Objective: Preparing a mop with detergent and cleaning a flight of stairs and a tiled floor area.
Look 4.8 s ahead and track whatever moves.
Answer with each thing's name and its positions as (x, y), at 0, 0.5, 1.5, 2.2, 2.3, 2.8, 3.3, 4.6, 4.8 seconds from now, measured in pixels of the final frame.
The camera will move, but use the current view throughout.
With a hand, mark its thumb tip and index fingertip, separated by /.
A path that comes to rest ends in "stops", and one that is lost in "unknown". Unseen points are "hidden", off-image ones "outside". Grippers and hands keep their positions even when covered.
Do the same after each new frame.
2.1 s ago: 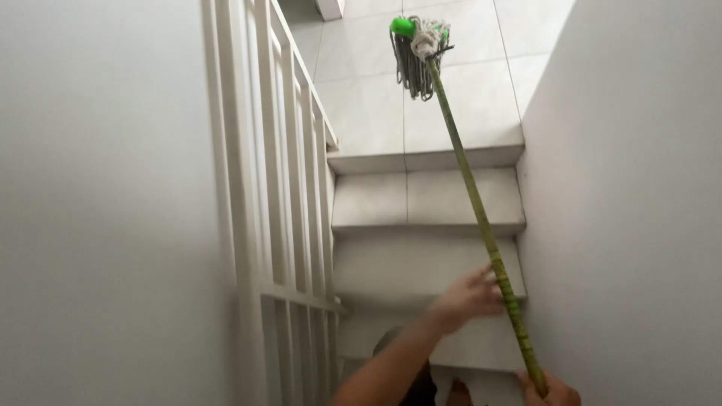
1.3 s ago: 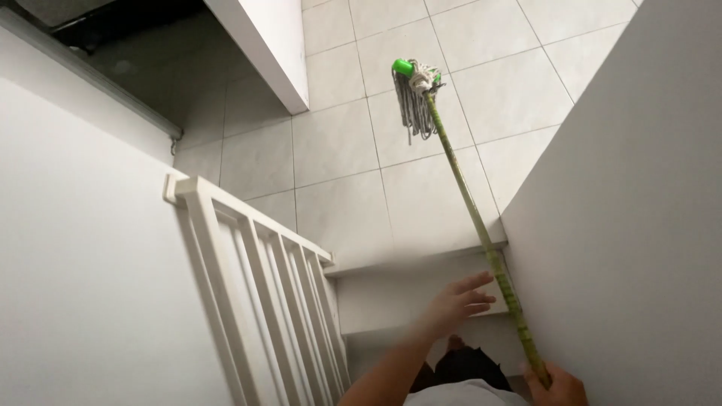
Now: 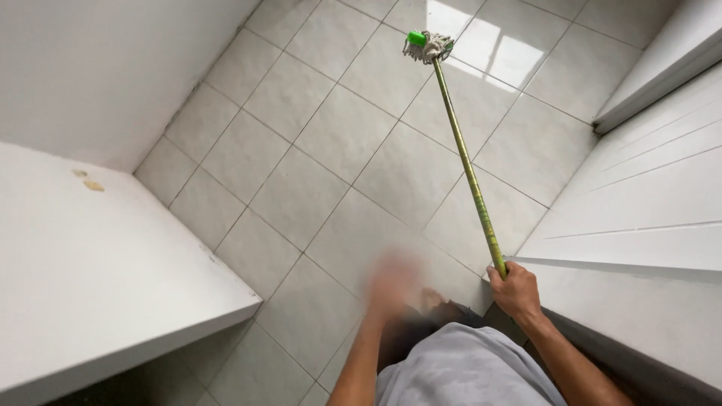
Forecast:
string mop with green handle: (465, 158) (510, 106) (618, 8) outside outside outside outside outside outside
left hand: (420, 279)/(416, 261) (362, 166)/(356, 160) outside outside outside outside outside outside outside
right hand: (490, 269)/(497, 279) (490, 191)/(492, 203) (590, 63)/(585, 81) outside outside outside outside outside outside

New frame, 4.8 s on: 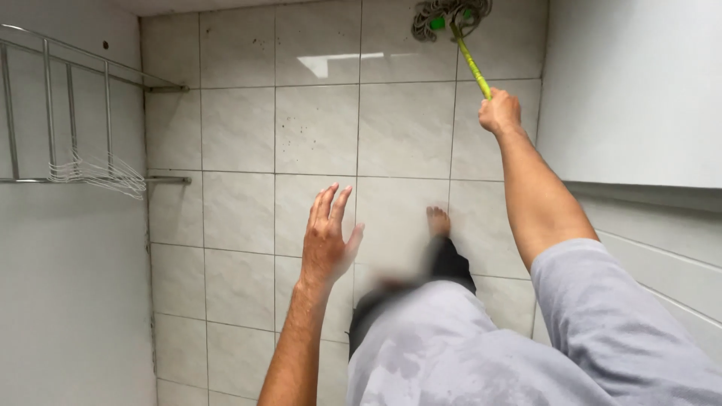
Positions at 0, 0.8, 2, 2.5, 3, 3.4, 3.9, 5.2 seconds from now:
string mop with green handle: (468, 59) (430, 120) (415, 23) (369, 93) (325, 61) (357, 37) (351, 62) (318, 77)
left hand: (359, 225)/(349, 187) (323, 213)/(315, 174) (328, 138)/(313, 96) (265, 120)/(254, 78) (234, 128)/(216, 85) (240, 118)/(226, 75) (253, 87)/(235, 40) (209, 120)/(181, 85)
right hand: (484, 102)/(486, 94) (450, 180)/(456, 172) (431, 90)/(436, 74) (401, 158)/(407, 146) (325, 100)/(343, 103) (380, 99)/(388, 102) (378, 155)/(392, 142) (347, 136)/(355, 128)

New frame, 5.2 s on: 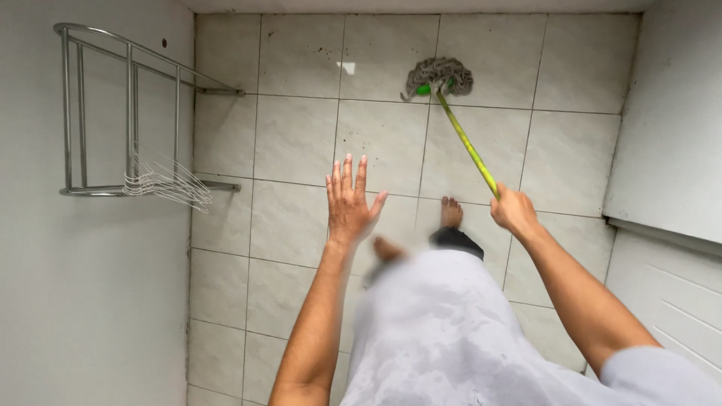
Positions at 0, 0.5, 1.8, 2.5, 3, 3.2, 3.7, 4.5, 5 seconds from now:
string mop with green handle: (463, 136) (432, 126) (411, 131) (381, 110) (335, 62) (322, 62) (355, 128) (295, 69) (239, 28)
left hand: (387, 193)/(365, 156) (356, 213)/(334, 181) (328, 171)/(305, 138) (313, 164)/(288, 133) (300, 177)/(270, 154) (295, 186)/(263, 166) (288, 186)/(269, 163) (240, 134)/(216, 124) (244, 138)/(218, 129)
right hand: (494, 202)/(496, 192) (464, 196)/(466, 185) (472, 198)/(474, 181) (454, 176)/(446, 155) (383, 100)/(387, 92) (368, 96)/(369, 86) (419, 178)/(421, 163) (372, 100)/(363, 87) (294, 41)/(288, 33)

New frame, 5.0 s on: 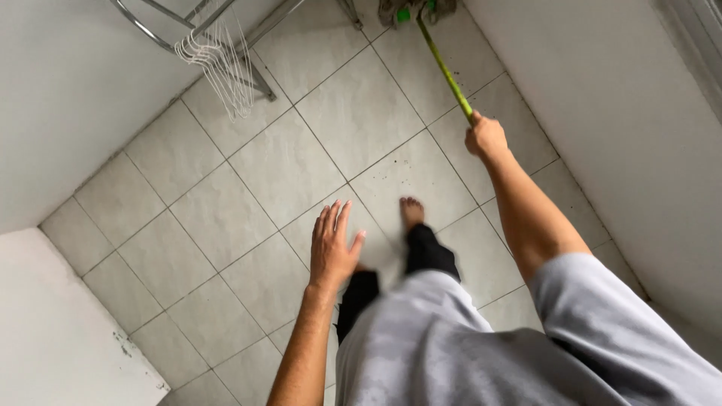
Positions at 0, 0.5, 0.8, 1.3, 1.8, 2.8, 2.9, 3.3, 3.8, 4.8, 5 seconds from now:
string mop with green handle: (442, 65) (453, 130) (434, 67) (420, 29) (430, 79) (451, 192) (450, 161) (421, 102) (413, 217) (372, 240) (330, 154)
left hand: (363, 234)/(348, 202) (366, 213)/(351, 182) (372, 176)/(355, 142) (347, 212)/(327, 182) (355, 212)/(338, 181) (347, 258)/(337, 228) (345, 261)/(333, 232) (338, 255)/(310, 226) (313, 280)/(286, 250) (267, 285)/(239, 256) (229, 273)/(199, 246)
right hand: (470, 134)/(472, 117) (504, 237)/(506, 216) (471, 135)/(470, 120) (454, 92)/(454, 78) (476, 154)/(475, 140) (480, 290)/(485, 273) (480, 247)/(485, 232) (456, 195)/(454, 174) (453, 299)/(455, 278) (416, 318)/(426, 319) (370, 205)/(378, 222)

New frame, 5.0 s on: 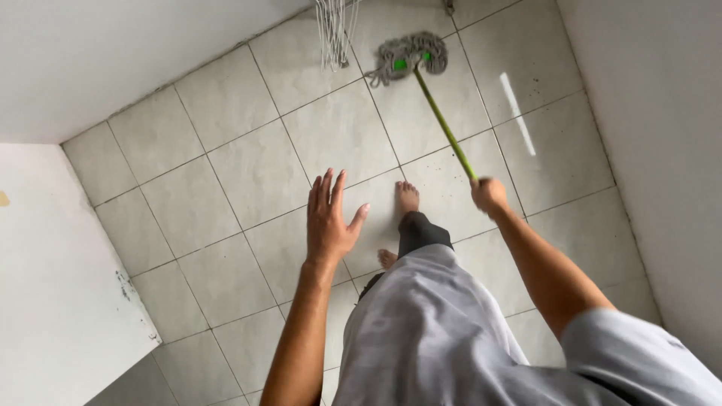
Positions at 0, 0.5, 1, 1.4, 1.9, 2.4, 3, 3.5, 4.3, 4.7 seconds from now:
string mop with green handle: (441, 120) (404, 76) (406, 133) (371, 58) (403, 237) (418, 201) (443, 325) (479, 262) (399, 349) (427, 307)
left hand: (368, 206)/(344, 171) (311, 193)/(281, 161) (290, 206)/(262, 173) (286, 223)/(259, 194) (271, 264)/(258, 232) (294, 309)/(294, 280) (347, 326)/(349, 297) (407, 366)/(412, 331) (303, 365)/(314, 334) (280, 360)/(289, 330)
right hand: (471, 179)/(474, 198) (438, 164)/(441, 154) (446, 210)/(446, 192) (400, 101)/(402, 98) (427, 345)/(434, 329) (418, 277)/(427, 270) outside (464, 318)/(472, 312) outside/(376, 398) (388, 362)/(397, 354)

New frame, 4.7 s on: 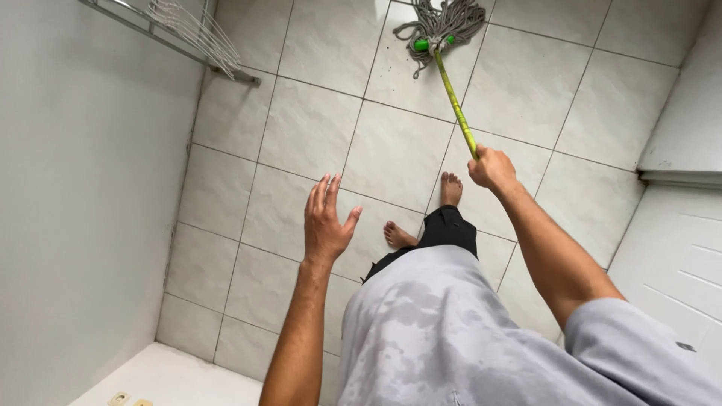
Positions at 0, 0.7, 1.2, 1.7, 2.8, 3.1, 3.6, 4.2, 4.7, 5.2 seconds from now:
string mop with green handle: (449, 89) (400, 35) (486, 172) (517, 98) (635, 113) (618, 211) (657, 168) outside outside (720, 227)
left hand: (361, 208)/(339, 175) (374, 176)/(345, 145) (386, 200)/(372, 164) (425, 212)/(413, 173) (571, 224)/(582, 181) (556, 248)/(567, 209) (581, 253)/(594, 215) (717, 216)/outside outside outside
right hand: (473, 166)/(477, 158) (455, 80)/(455, 75) (530, 263)/(534, 251) (529, 168)/(531, 163) (637, 195)/(635, 184) (612, 308)/(608, 298) (644, 245)/(640, 241) outside/(720, 316) outside outside

